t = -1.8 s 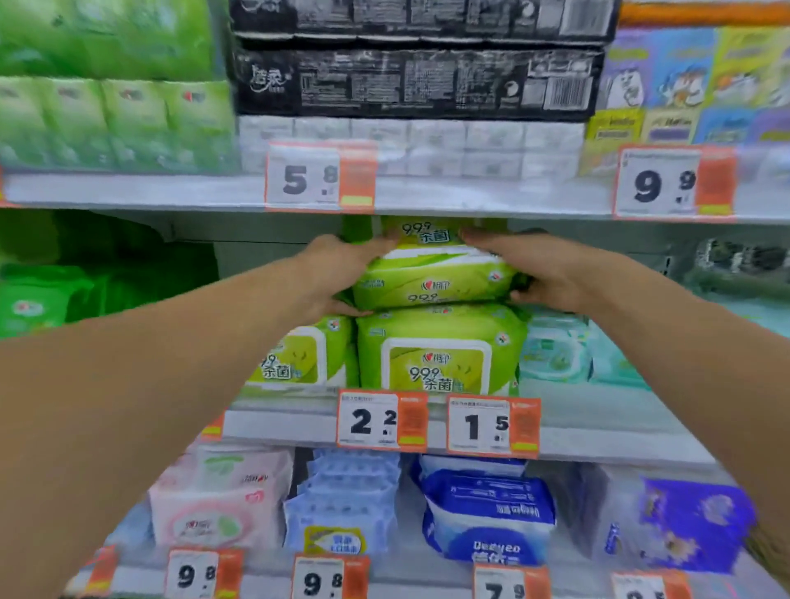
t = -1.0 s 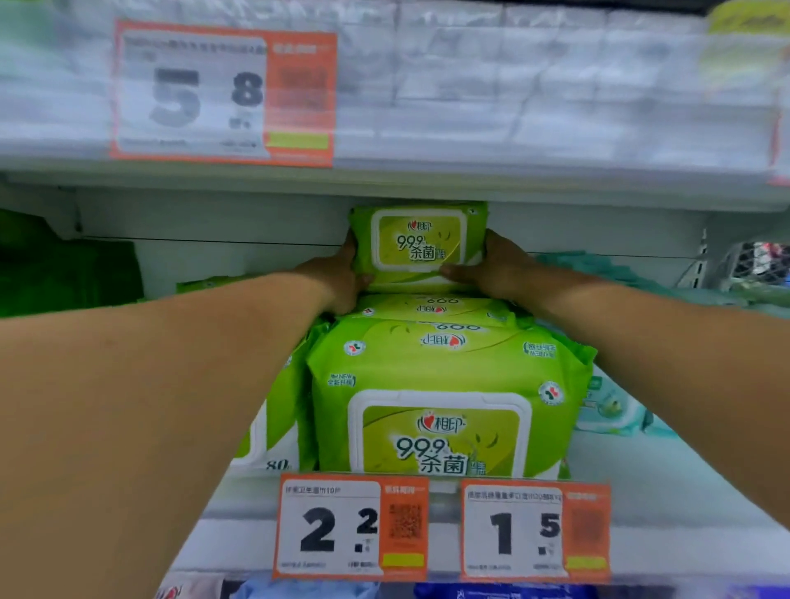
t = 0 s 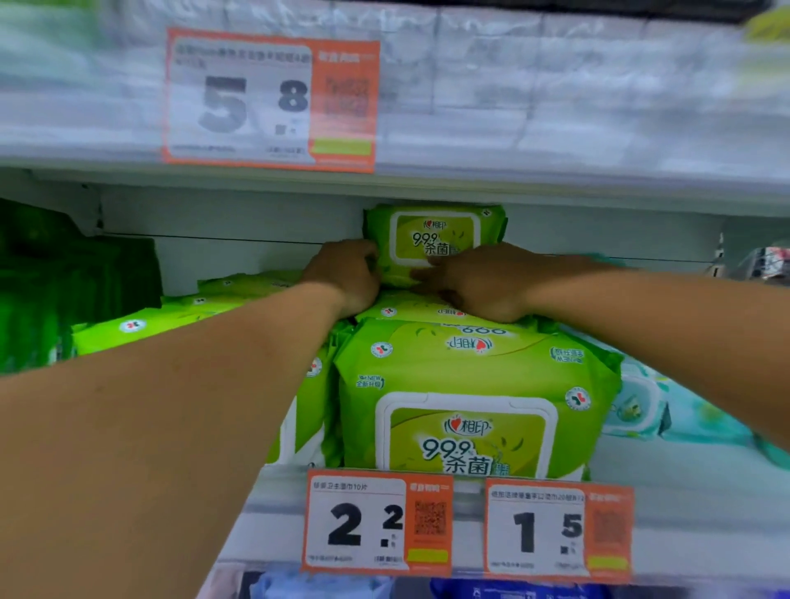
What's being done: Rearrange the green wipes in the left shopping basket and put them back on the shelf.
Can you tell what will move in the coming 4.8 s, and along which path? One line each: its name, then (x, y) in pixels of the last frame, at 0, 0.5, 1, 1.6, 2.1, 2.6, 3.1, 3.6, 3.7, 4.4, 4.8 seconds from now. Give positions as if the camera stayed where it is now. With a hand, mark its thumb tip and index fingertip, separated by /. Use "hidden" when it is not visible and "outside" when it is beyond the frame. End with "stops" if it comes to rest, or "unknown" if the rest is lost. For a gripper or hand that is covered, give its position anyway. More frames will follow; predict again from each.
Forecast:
large lime-green wipes pack: hidden hidden hidden hidden hidden hidden hidden hidden (399, 489) (444, 255) (443, 248)
left hand: (374, 266)/(375, 259) (386, 283)/(391, 268) outside unknown
right hand: (440, 292)/(406, 283) (435, 286)/(414, 257) unknown

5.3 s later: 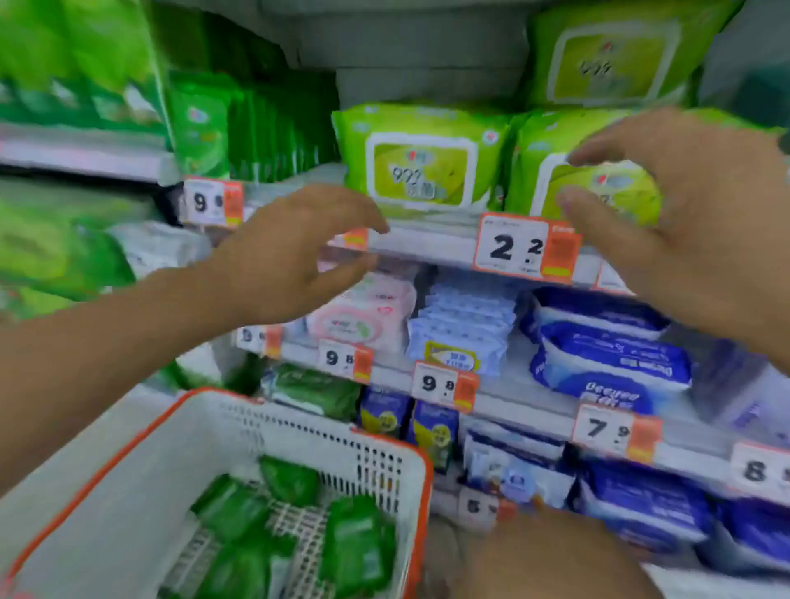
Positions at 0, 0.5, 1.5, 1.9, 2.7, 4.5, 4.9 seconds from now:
pair of small green wipes packets: (358, 543) (353, 563) (196, 498) (213, 349) (233, 250) hidden hidden
left hand: (370, 261)/(376, 234) outside/(147, 570) (163, 490)/(175, 483) (159, 369)/(162, 363) (208, 304)/(133, 199) (268, 185)/(238, 136) (253, 176)/(226, 133)
right hand: (561, 194)/(566, 172) (298, 572)/(327, 542) (177, 513)/(171, 501) (200, 314)/(203, 325) (203, 229)/(213, 211) unknown

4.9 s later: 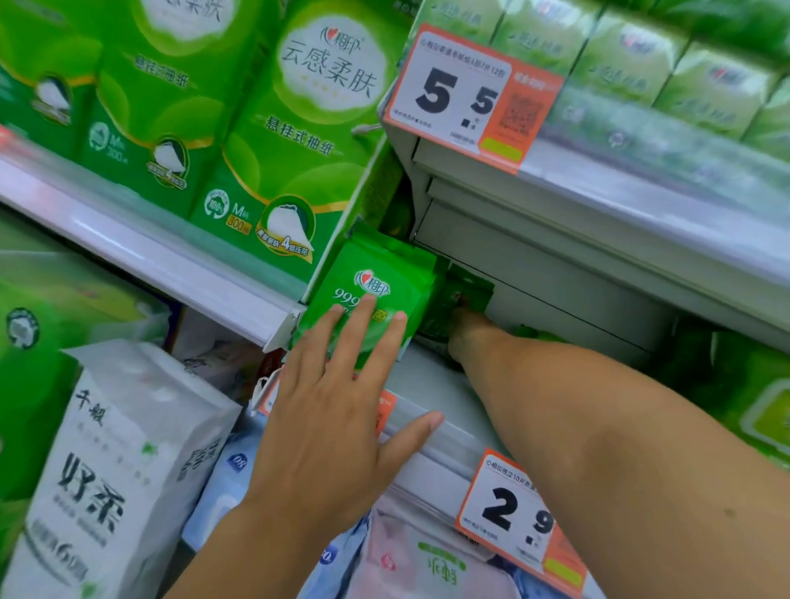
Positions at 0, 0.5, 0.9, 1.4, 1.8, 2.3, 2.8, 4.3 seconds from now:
left hand: (437, 411)/(396, 322) (387, 439)/(371, 359) outside unknown

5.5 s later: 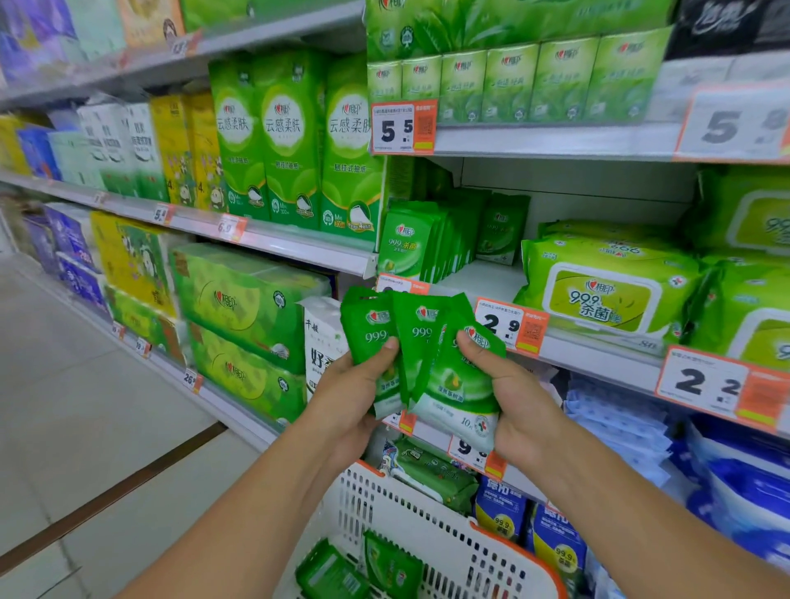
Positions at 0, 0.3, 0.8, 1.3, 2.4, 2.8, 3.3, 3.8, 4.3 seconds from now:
bunch of small green wipes packets: (422, 361) (433, 346) (466, 341) (489, 319) (475, 264) (488, 234) (496, 237) (501, 225) (495, 228)
left hand: (400, 341)/(406, 343) (366, 306)/(382, 318) (456, 404)/(469, 337) (495, 339)/(502, 281) (433, 210)/(455, 247) (445, 291)/(415, 246) (428, 282)/(414, 248) stops
right hand: (450, 337)/(432, 339) (458, 314)/(463, 320) (469, 378)/(477, 267) (485, 334)/(507, 269) (460, 296)/(465, 241) (471, 254)/(499, 207) (465, 227)/(516, 198) (492, 202)/(506, 234) (493, 192)/(538, 213)

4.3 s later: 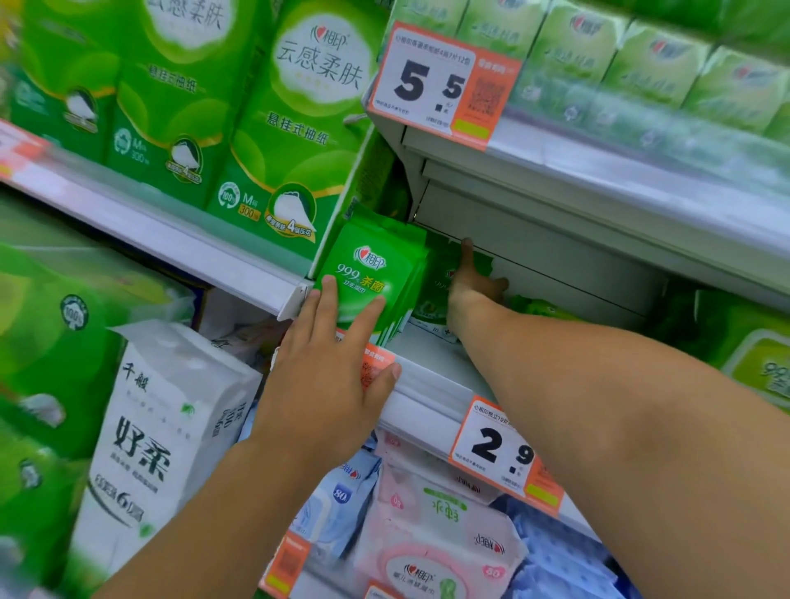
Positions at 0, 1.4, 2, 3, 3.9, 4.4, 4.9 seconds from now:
bunch of small green wipes packets: (447, 284) hidden hidden outside hidden hidden hidden
small green wipes packet: hidden outside outside outside (540, 313) (482, 295) (455, 286)
small green wipes packet: hidden outside outside outside (538, 303) (482, 288) (456, 281)
left hand: (399, 356)/(382, 284) outside outside unknown
right hand: (467, 241)/(502, 282) outside outside outside (528, 325)/(569, 299) unknown

